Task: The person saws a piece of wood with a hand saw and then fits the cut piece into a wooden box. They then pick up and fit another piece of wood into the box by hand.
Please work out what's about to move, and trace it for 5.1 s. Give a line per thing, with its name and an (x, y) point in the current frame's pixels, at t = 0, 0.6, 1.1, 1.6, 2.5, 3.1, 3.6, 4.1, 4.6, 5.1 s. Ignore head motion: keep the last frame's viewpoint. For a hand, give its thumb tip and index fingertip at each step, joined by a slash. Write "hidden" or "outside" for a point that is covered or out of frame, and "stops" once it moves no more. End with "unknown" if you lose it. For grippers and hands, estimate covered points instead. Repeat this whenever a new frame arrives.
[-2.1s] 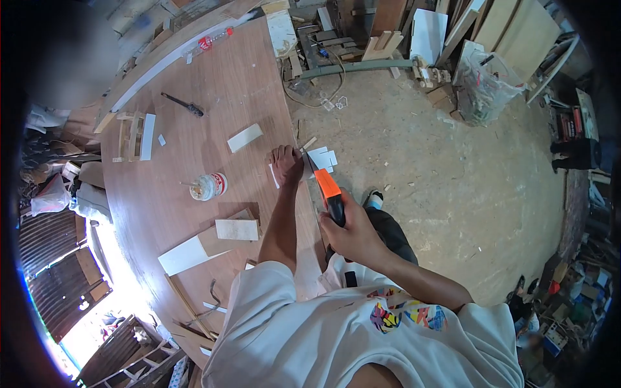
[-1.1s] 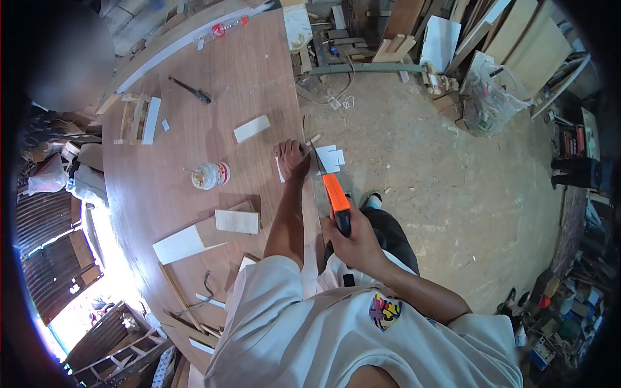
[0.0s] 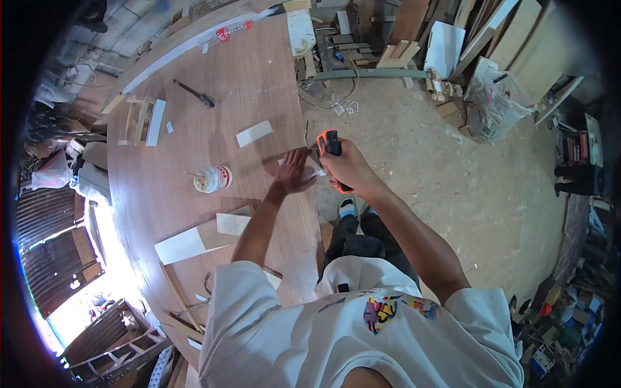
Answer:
orange-handled hand saw: (327, 150) (321, 147) (325, 155) (332, 179) (323, 154) (325, 151) (322, 146) (321, 145) (317, 138) (316, 137)
notched white wooden board: (311, 168) (313, 150) (314, 149) (316, 151) (315, 151) stops
left hand: (315, 173)/(310, 150) (306, 143)/(296, 137) (303, 142)/(296, 141) (303, 142)/(297, 140) (303, 147)/(297, 142) (304, 143)/(299, 140) (305, 143)/(298, 141) (305, 144)/(298, 142) (305, 146)/(300, 141) (304, 139)/(298, 133)
right hand: (323, 157)/(327, 155) (320, 177)/(322, 174) (328, 194)/(330, 185) (333, 227)/(336, 221) (324, 190)/(327, 184) (322, 179)/(325, 177) (323, 172)/(326, 170) (320, 172)/(322, 168) (315, 154)/(319, 156) (312, 155)/(315, 155)

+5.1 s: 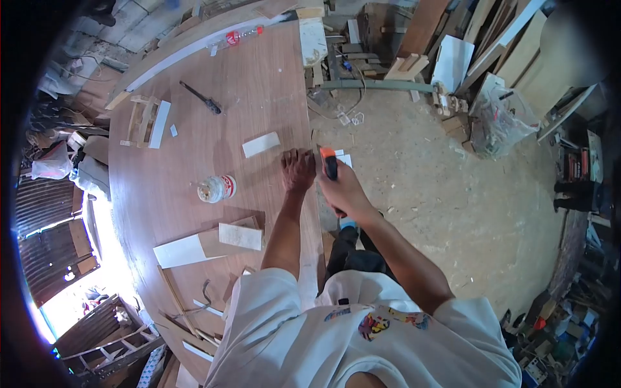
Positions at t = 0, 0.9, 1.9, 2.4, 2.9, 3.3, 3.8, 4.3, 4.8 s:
orange-handled hand saw: (327, 156) (329, 158) (333, 176) (330, 168) (338, 209) (337, 207) (331, 169) (332, 178) (339, 210)
right hand: (322, 175)/(324, 175) (326, 179)/(328, 177) (333, 213)/(335, 206) (327, 204)/(330, 198) (335, 245)/(337, 242) (333, 244)/(336, 239) (329, 204)/(331, 198) (328, 215)/(332, 211) (335, 246)/(339, 243)

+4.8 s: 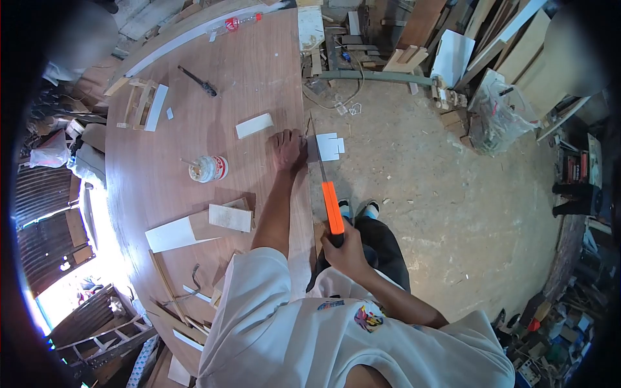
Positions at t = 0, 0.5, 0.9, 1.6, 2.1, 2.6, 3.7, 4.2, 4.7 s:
orange-handled hand saw: (328, 187) (330, 164) (330, 152) (325, 137) (315, 137) (322, 153) (326, 182) (320, 153) (330, 191)
right hand: (323, 225)/(327, 222) (327, 197)/(330, 197) (326, 153)/(330, 151) (317, 141)/(320, 140) (310, 155)/(313, 151) (318, 185)/(322, 179) (324, 223)/(326, 218) (318, 197)/(320, 190) (325, 237)/(328, 227)

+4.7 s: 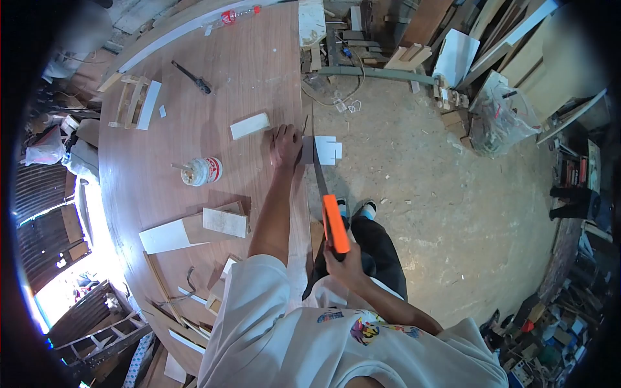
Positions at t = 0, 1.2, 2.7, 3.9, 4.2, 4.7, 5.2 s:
orange-handled hand saw: (329, 200) (324, 201) (319, 178) (324, 185) (329, 192) (317, 139) (319, 142)
right hand: (323, 248)/(326, 237) (320, 248)/(323, 245) (313, 221)/(318, 216) (322, 232)/(326, 226) (329, 239)/(332, 233) (299, 125)/(305, 125) (307, 124)/(310, 128)

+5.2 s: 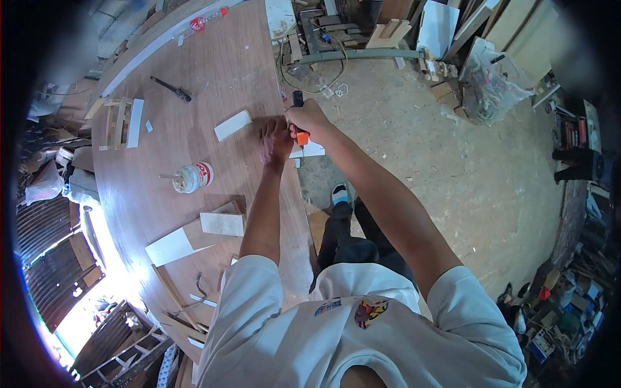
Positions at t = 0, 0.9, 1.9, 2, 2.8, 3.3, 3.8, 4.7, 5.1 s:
orange-handled hand saw: (301, 130) (298, 126) (297, 120) (297, 122) (299, 115) (296, 116) (296, 124) (295, 112) (298, 108)
right hand: (285, 114)/(289, 117) (292, 138)/(294, 131) (290, 128)/(292, 123) (292, 133)/(294, 130) (296, 127)/(297, 125) (291, 125)/(293, 125) (289, 126)/(291, 128) (286, 121)/(290, 120) (293, 120)/(294, 116)

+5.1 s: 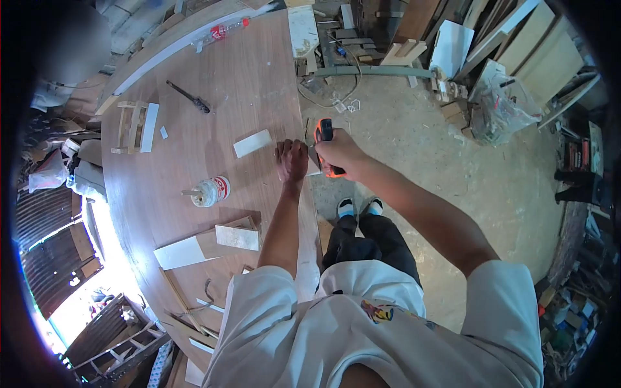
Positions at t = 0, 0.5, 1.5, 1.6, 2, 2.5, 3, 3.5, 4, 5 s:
orange-handled hand saw: (323, 140) (323, 139) (315, 154) (316, 147) (328, 169) (330, 166) (329, 189) (378, 189) (420, 195) (407, 245)
notched white wooden board: (313, 163) (313, 162) (313, 162) (314, 163) (320, 170) (320, 180) (323, 176) (318, 173) (316, 163) (345, 265)
left hand: (303, 146)/(300, 146) (303, 146)/(299, 148) (304, 149)/(299, 143) (304, 150)/(299, 144) (308, 157)/(302, 155) (314, 161)/(308, 160) (309, 161)/(305, 157) (312, 164)/(299, 157) (325, 188)/(313, 168) (336, 291)/(359, 240)
right hand: (317, 151)/(319, 147) (317, 155)/(318, 153) (300, 136)/(303, 137) (302, 141)/(304, 145) (320, 197)/(323, 189) (318, 157)/(319, 160) (319, 228)/(321, 226) (357, 231)/(366, 237) (397, 231)/(406, 237) (384, 290)/(403, 297)

